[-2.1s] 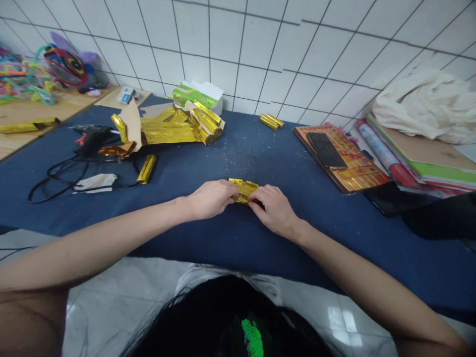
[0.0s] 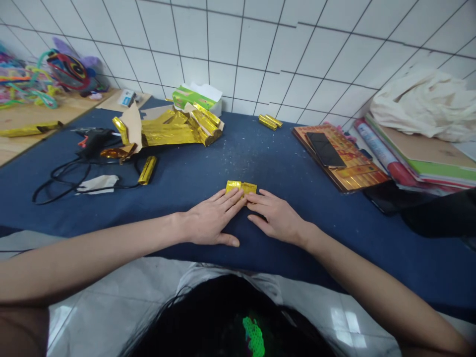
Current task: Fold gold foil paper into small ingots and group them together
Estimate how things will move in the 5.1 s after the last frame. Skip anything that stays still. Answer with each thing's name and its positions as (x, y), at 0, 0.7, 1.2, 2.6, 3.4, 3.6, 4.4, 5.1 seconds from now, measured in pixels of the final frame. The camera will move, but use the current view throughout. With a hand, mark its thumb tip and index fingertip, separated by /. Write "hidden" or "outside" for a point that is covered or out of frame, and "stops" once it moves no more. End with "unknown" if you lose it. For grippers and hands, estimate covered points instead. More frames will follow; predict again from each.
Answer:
small folded gold foil paper: (241, 192) (239, 193) (240, 193) (240, 190) (242, 191) (242, 191) (253, 183) (253, 187)
left hand: (239, 246)/(246, 199) (240, 249)/(248, 202) (241, 247)/(248, 201) (233, 193)/(238, 193) (234, 187)/(235, 185) (235, 187)/(235, 186) (247, 180)/(247, 177) (250, 184)/(254, 182)
right hand: (251, 217)/(244, 210) (241, 211)/(233, 183) (248, 207)/(246, 203) (251, 197)/(245, 198) (252, 188)/(245, 189) (252, 188)/(246, 189) (268, 183)/(261, 188) (266, 185)/(261, 191)

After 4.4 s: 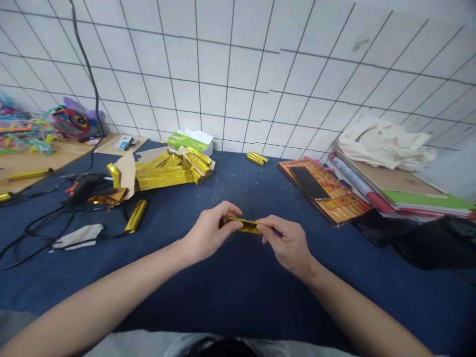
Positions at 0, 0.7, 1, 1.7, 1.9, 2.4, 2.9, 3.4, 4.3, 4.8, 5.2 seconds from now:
small folded gold foil paper: (245, 226) (245, 230) (243, 231) (251, 245) (253, 249) (250, 250) (243, 242) (239, 244) (238, 257) (238, 249) (235, 251)
left hand: (238, 223)/(238, 219) (241, 228)/(245, 225) (241, 227)/(240, 222) (240, 237)/(245, 241) (240, 243)/(246, 246) (240, 239)/(245, 243) (238, 235)/(240, 235) (246, 231)/(238, 240) (239, 255)/(246, 257) (240, 239)/(240, 249) (232, 245)/(233, 256)
right hand: (260, 226)/(253, 230) (258, 227)/(253, 233) (258, 231)/(252, 227) (253, 237)/(248, 245) (253, 243)/(247, 252) (256, 246)/(252, 254) (252, 244)/(248, 250) (256, 242)/(248, 246) (252, 248)/(246, 254) stops

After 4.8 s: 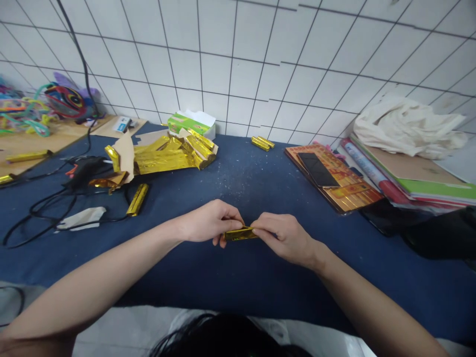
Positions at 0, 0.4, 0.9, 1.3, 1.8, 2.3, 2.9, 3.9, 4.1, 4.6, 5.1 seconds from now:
small folded gold foil paper: (241, 234) (238, 236) (239, 239) (239, 239) (237, 243) (243, 237) (245, 233) (249, 224) (248, 215) (242, 215) (251, 214)
left hand: (244, 225)/(244, 234) (235, 231)/(236, 241) (233, 233)/(235, 241) (244, 233)/(238, 243) (238, 238)/(237, 243) (245, 247)/(245, 242) (240, 223)/(237, 233) (253, 216)/(244, 226) (242, 193)/(240, 216) (246, 217)/(244, 230) (250, 224)/(243, 237)
right hand: (256, 230)/(250, 234) (254, 233)/(249, 237) (254, 233)/(249, 238) (254, 234)/(249, 241) (250, 238)/(247, 244) (253, 233)/(250, 242) (252, 229)/(248, 236) (255, 224)/(252, 235) (261, 222)/(255, 226) (257, 215)/(253, 211) (258, 210)/(263, 227)

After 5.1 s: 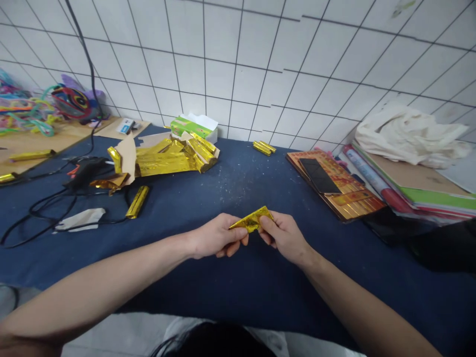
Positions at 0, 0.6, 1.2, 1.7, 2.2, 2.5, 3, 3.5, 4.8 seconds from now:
left hand: (250, 231)/(243, 243) (253, 240)/(248, 245) (252, 238)/(249, 245) (251, 221)/(248, 235) (250, 215)/(245, 234) (250, 216)/(248, 233) (249, 216)/(249, 232) (252, 226)/(250, 237) (251, 237)/(244, 238)
right hand: (259, 216)/(263, 234) (251, 229)/(254, 243) (252, 226)/(261, 241) (257, 226)/(258, 218) (250, 224)/(256, 232) (251, 220)/(258, 233) (251, 221)/(256, 234) (250, 221)/(254, 235) (255, 224)/(260, 240)

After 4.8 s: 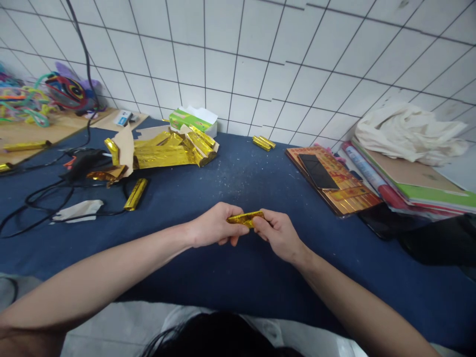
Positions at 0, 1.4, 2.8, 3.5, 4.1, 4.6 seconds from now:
small folded gold foil paper: (246, 218) (249, 207) (247, 197) (246, 209) (247, 207) (253, 217)
left hand: (249, 229)/(242, 230) (245, 212)/(243, 206) (245, 190)/(244, 200) (243, 201)/(239, 213) (244, 200)/(238, 213) (251, 208)/(243, 221)
right hand: (253, 217)/(258, 232) (253, 213)/(255, 224) (246, 212)/(242, 226) (245, 214)/(248, 231) (238, 228)/(244, 250) (250, 214)/(256, 235)

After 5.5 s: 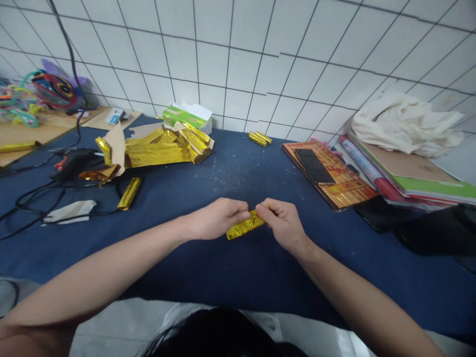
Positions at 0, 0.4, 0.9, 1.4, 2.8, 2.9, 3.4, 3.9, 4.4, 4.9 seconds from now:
small folded gold foil paper: (246, 224) (250, 209) (247, 208) (250, 208) (249, 200) (249, 200) (243, 218) (244, 212) (249, 201) (263, 208)
left hand: (251, 214)/(238, 225) (246, 196)/(238, 211) (251, 212)/(245, 212) (244, 197)/(240, 206) (236, 192)/(235, 203) (237, 192)/(236, 202) (245, 210)/(246, 217) (241, 200)/(239, 208) (240, 195)/(230, 207) (248, 200)/(241, 216)
right hand: (257, 204)/(267, 222) (266, 198)/(272, 217) (259, 201)/(260, 214) (259, 200)/(263, 216) (259, 201)/(257, 217) (257, 201)/(257, 217) (250, 213)/(260, 228) (255, 207)/(258, 223) (261, 200)/(260, 214) (243, 214)/(247, 226)

